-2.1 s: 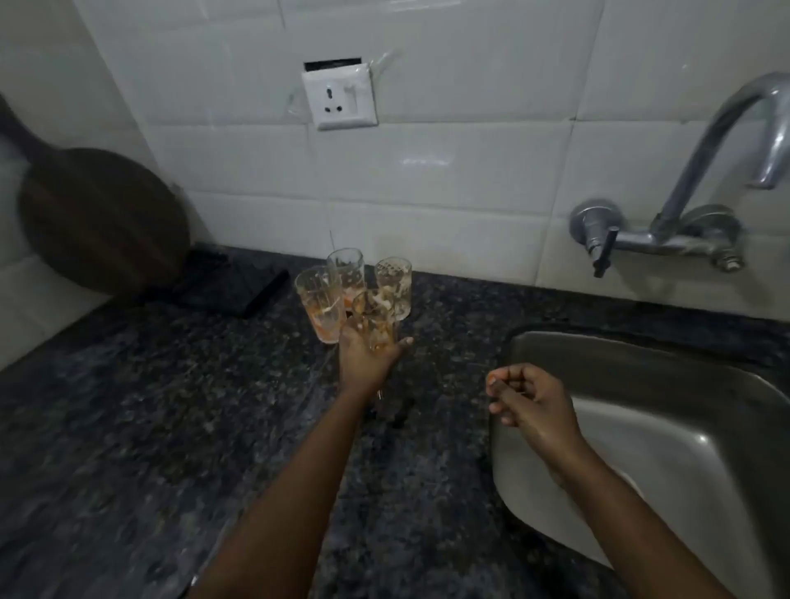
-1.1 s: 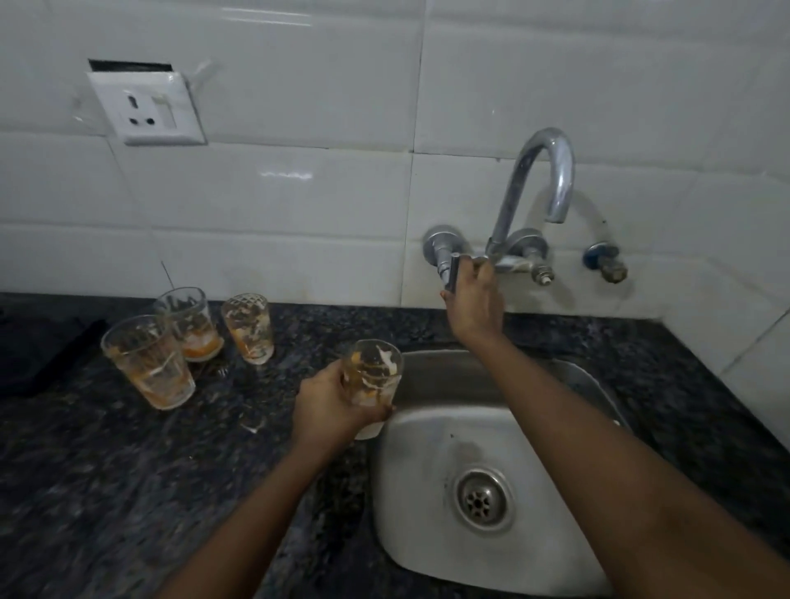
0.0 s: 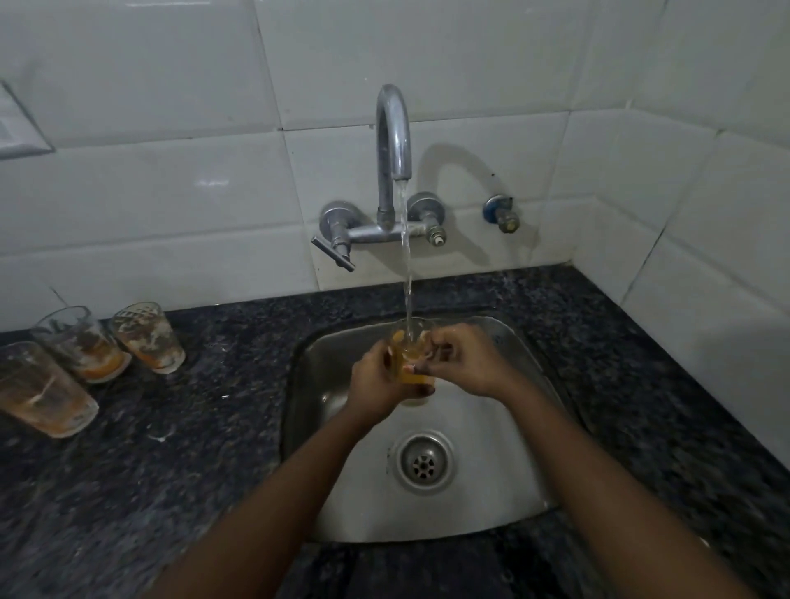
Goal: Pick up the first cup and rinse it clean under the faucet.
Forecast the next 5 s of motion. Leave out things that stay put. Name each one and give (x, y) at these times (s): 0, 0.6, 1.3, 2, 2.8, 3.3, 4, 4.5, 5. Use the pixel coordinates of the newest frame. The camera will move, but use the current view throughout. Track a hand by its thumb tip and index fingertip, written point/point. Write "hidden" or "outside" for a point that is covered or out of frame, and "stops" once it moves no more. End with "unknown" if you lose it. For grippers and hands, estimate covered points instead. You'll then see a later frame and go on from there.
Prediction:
small clear glass: (412, 361) (434, 370) (410, 364) (421, 379) (422, 365) (396, 323) (426, 320) (403, 355) (412, 362)
left hand: (430, 391)/(409, 353) (410, 332)/(420, 338) (413, 284)/(409, 322) (412, 310)/(415, 339) (414, 298)/(412, 333) (388, 359)/(414, 326) (422, 342)/(437, 311) (386, 345)/(407, 350) (385, 305)/(390, 327)
right hand: (408, 367)/(422, 365) (422, 308)/(402, 337) (385, 382)/(394, 343) (394, 397)/(412, 359) (405, 382)/(402, 366) (395, 341)/(385, 312) (423, 338)/(426, 294) (424, 337)/(408, 310) (389, 388)/(392, 317)

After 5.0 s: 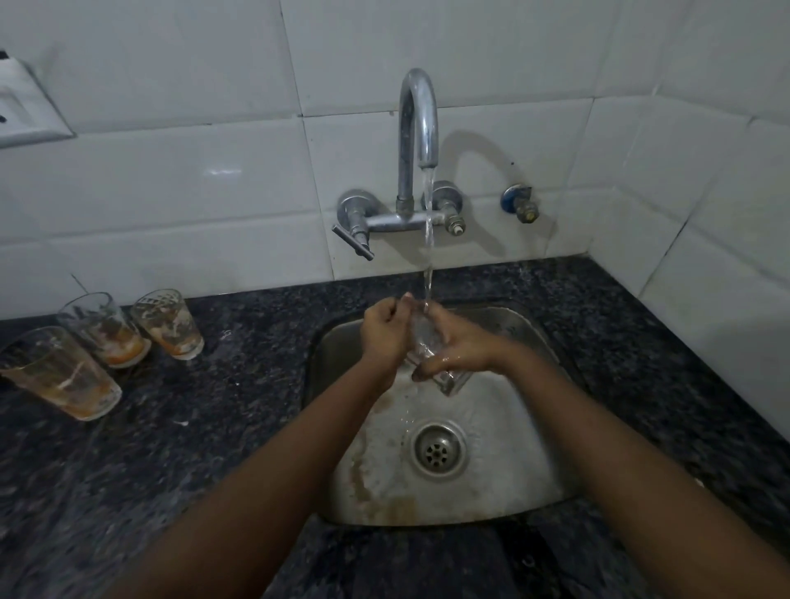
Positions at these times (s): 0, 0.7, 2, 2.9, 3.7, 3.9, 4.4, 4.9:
small clear glass: (433, 351) (439, 328) (432, 298) (441, 304) (437, 326) (426, 324) (433, 339) (427, 354)
left hand: (406, 293)/(411, 316) (419, 252)/(422, 291) (393, 326)/(421, 317) (427, 264)/(434, 286) (428, 265)/(428, 301) (427, 268)/(428, 300) (424, 280)/(429, 316) (415, 254)/(424, 282)
right hand: (412, 376)/(412, 306) (419, 337)/(416, 315) (427, 327)/(422, 271) (436, 324)/(443, 277) (415, 343)/(424, 315) (409, 351)/(433, 311) (411, 359)/(419, 338) (411, 356)/(405, 338)

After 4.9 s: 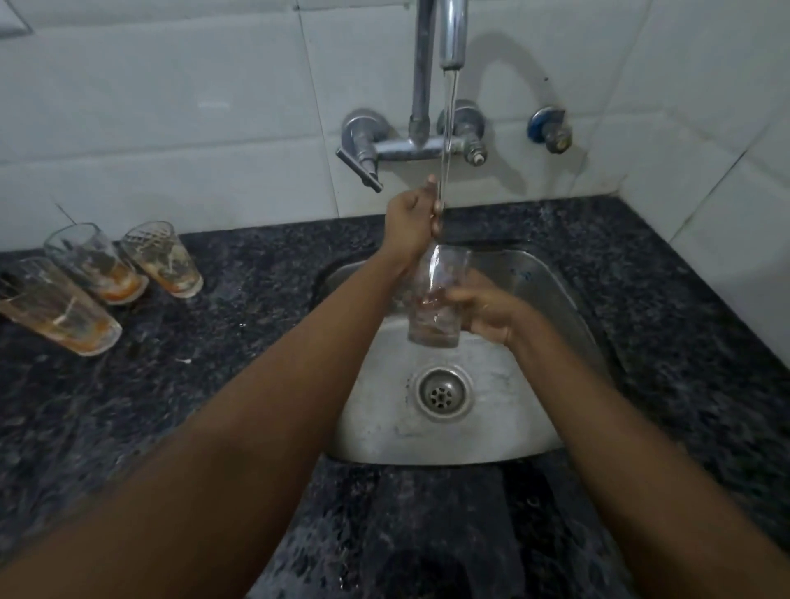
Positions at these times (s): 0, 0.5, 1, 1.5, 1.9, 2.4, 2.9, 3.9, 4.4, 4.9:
small clear glass: (438, 296) (441, 263) (449, 249) (434, 279) (431, 291) (437, 272) (392, 286) (440, 225) (426, 252) (387, 313)
left hand: (429, 185)/(439, 217) (446, 212)/(441, 251) (434, 213)/(436, 209) (456, 284)/(426, 270) (443, 332)/(426, 267) (425, 301)/(419, 245) (416, 293)/(399, 291) (363, 156)/(350, 166) (394, 240)/(438, 274) (377, 290)/(347, 288)
right hand: (421, 299)/(416, 280) (429, 286)/(453, 232) (422, 279)/(459, 245) (462, 249)/(422, 267) (479, 242)/(464, 245) (452, 257)/(441, 256) (436, 243)/(434, 241) (411, 220)/(454, 167) (439, 203)/(461, 208) (410, 328)/(420, 319)

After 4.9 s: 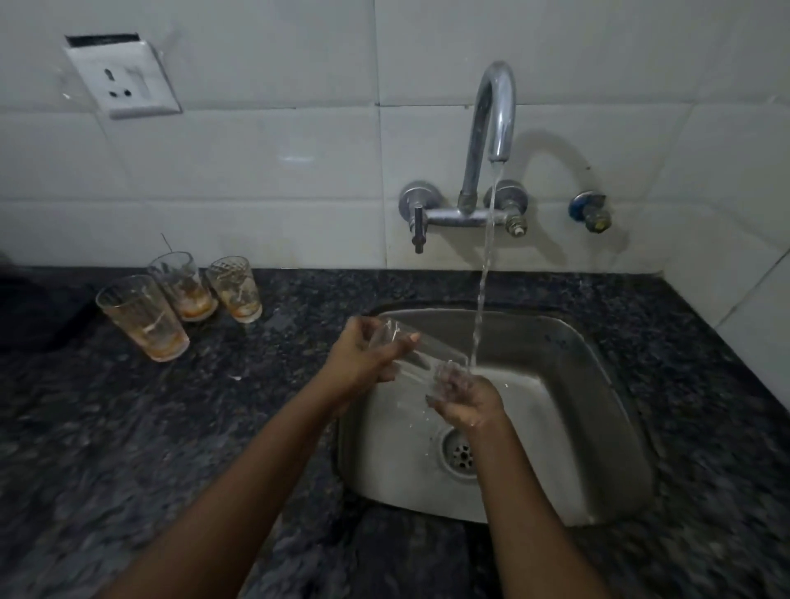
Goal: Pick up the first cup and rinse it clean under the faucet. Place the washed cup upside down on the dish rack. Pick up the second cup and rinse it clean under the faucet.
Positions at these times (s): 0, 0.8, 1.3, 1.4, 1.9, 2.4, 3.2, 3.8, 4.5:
small clear glass: (420, 359) (407, 369) (238, 301) (113, 292) outside (1, 298) outside stops
tall ribbed clear glass: (143, 319) (143, 319) (143, 319) (143, 319) (143, 319) (153, 321) (168, 324) (322, 345) (398, 348)
left hand: (413, 336)/(386, 331) (420, 382)/(400, 322) (102, 342)/(116, 344) outside outside outside (9, 348)/(3, 329) (335, 349)/(311, 316) (421, 361)/(391, 319)
right hand: (440, 377)/(450, 370) (395, 414)/(393, 349) (169, 329)/(207, 271) (49, 330)/(73, 261) outside outside (97, 324)/(116, 302) (331, 256)/(338, 258) (431, 250)/(426, 219)

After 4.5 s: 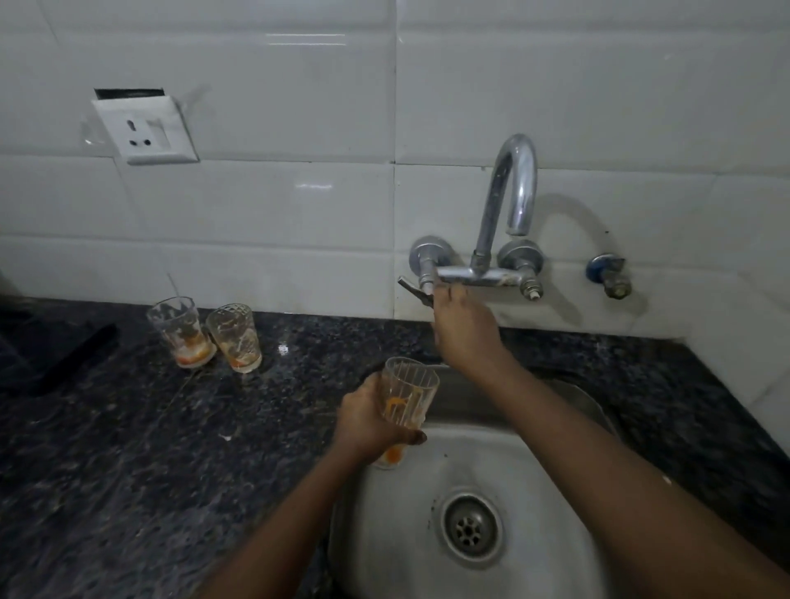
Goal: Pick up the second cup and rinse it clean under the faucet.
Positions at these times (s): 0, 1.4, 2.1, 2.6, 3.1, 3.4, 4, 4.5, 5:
tall ribbed clear glass: (401, 410) (446, 405) (487, 388) (473, 359) (493, 364) (481, 362) (503, 350) (501, 376) (495, 396)
left hand: (425, 435)/(395, 383) (484, 411)/(447, 367) (476, 353)/(482, 378) (444, 373)/(472, 359) (487, 358)/(506, 357) (505, 374)/(505, 376) (517, 324)/(534, 343) (491, 300)/(491, 334) (491, 323)/(488, 356)
right hand: (441, 312)/(437, 279) (493, 372)/(504, 352) (520, 434)/(524, 379) (485, 374)/(484, 323) (496, 381)/(505, 336) (494, 385)/(491, 321) (512, 376)/(527, 337) (492, 398)/(496, 324) (482, 418)/(475, 376)

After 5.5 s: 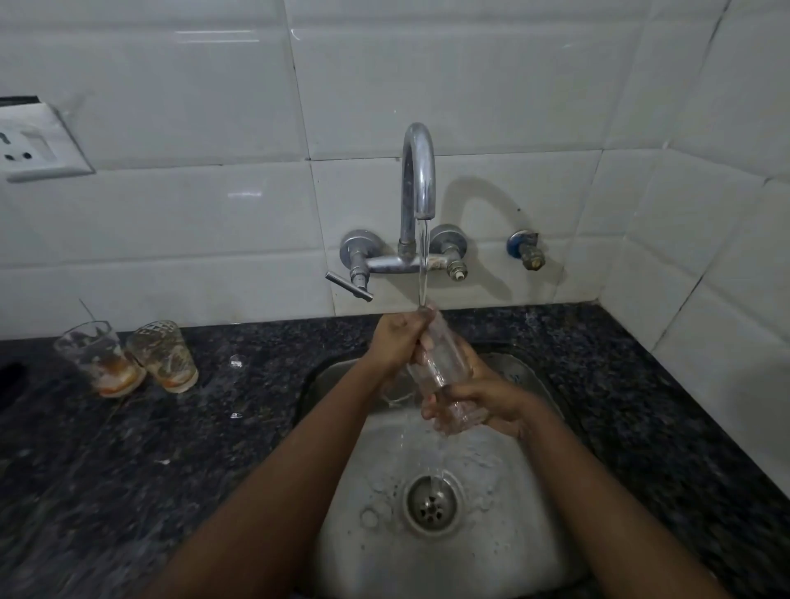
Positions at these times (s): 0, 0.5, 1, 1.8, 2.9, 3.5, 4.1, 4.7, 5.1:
tall ribbed clear glass: (446, 373) (439, 374) (435, 363) (429, 355) (361, 415) (410, 414) (421, 347) (430, 337) (408, 399)
left hand: (431, 305)/(429, 340) (422, 308)/(430, 336) (433, 307)/(428, 337) (387, 285)/(408, 289) (369, 447)/(342, 429) (386, 408)/(423, 431) (357, 275)/(359, 302) (361, 303)/(349, 273) (409, 449)/(386, 367)
right hand: (426, 405)/(430, 329) (425, 400)/(430, 369) (420, 398)/(438, 357) (414, 393)/(430, 344) (407, 405)/(415, 406) (392, 379)/(408, 389) (397, 350)/(418, 322) (402, 339)/(425, 301) (438, 374)/(424, 368)

